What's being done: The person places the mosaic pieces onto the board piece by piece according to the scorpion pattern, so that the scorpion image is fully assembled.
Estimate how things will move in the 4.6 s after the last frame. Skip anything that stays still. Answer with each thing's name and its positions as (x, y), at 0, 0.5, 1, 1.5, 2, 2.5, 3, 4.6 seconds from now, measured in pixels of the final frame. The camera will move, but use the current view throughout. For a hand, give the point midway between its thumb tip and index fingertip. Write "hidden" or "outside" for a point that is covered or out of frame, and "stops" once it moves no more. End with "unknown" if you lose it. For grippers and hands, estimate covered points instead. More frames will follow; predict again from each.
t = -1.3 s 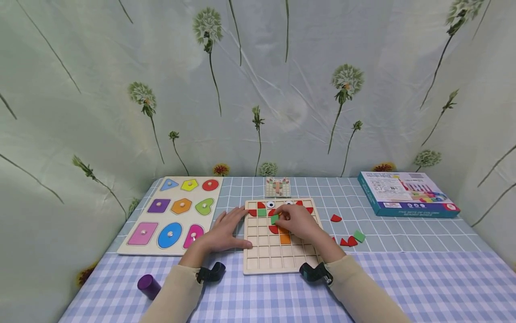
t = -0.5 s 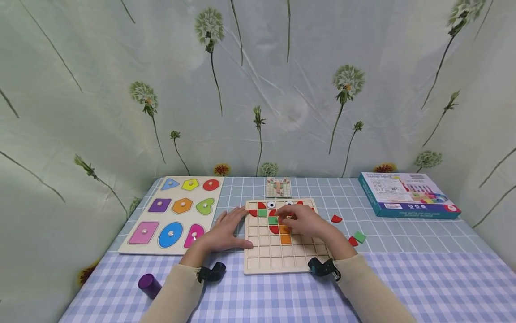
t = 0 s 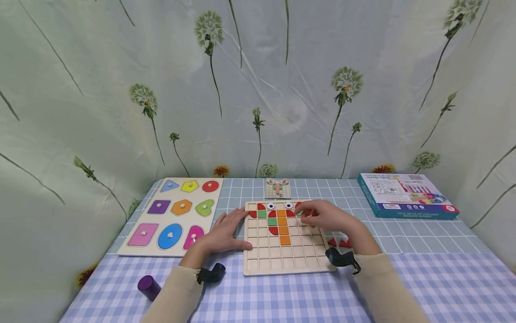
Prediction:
green square tile: (359, 237) (359, 237) (359, 237) (359, 237) (352, 232) (340, 229) (331, 228) (297, 218)
right hand: (296, 219) (318, 221) (339, 227) (355, 240) (349, 237) (338, 233) (329, 228) (296, 221)

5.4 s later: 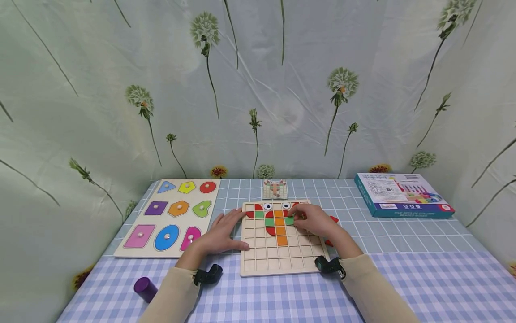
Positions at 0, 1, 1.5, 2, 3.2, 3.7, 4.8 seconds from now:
red quarter-circle tile: (335, 219) (335, 219) (335, 219) (335, 219) (335, 219) (332, 222) (300, 227)
right hand: (290, 222) (295, 220) (304, 219) (315, 224) (332, 225) (329, 225) (296, 230)

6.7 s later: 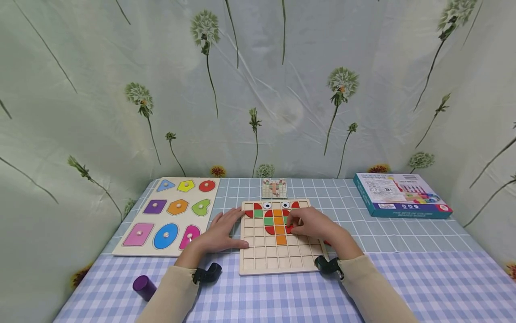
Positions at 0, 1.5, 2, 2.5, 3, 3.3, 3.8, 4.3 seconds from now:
red triangle tile: (338, 243) (338, 243) (338, 242) (338, 242) (338, 242) (336, 240) (333, 235) (330, 230)
right hand: (287, 231) (319, 233) (324, 242) (324, 238) (334, 243) (333, 241) (331, 237) (330, 233)

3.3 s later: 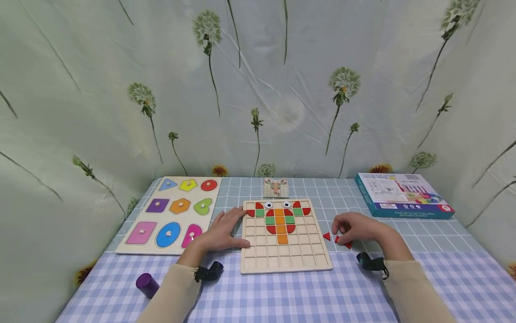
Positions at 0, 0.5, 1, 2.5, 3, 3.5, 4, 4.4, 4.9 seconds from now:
red triangle tile: (337, 240) (334, 235) (332, 230) (317, 223) (314, 225) (311, 228) (307, 229) (303, 236) (298, 242)
right hand: (334, 241) (332, 237) (331, 232) (315, 226) (311, 229) (307, 231) (301, 234) (298, 238) (295, 246)

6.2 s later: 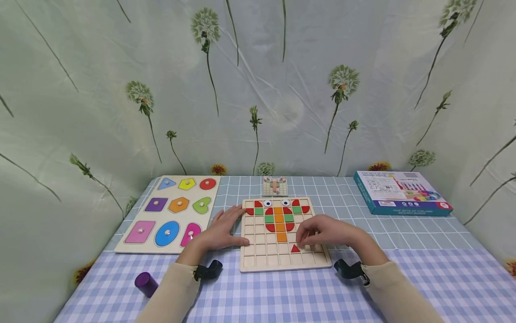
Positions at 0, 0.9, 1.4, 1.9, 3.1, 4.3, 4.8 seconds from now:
red quarter-circle tile: (346, 242) (346, 242) (346, 242) (345, 239) (333, 233) (312, 226) (301, 230)
right hand: (298, 245) (317, 238) (335, 240) (341, 242) (330, 233) (310, 224) (296, 231)

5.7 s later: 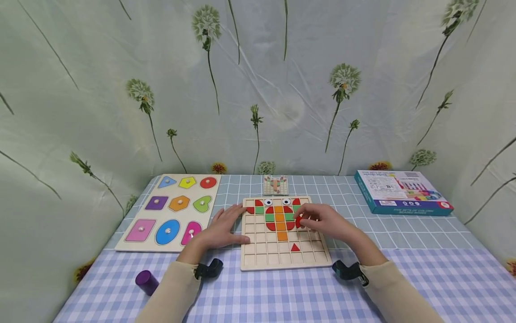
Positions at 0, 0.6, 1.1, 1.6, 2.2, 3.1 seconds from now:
red quarter-circle tile: (299, 223) (288, 243) (285, 245) stops
right hand: (295, 223) (285, 240) (282, 244) (283, 249) (305, 227) (323, 233)

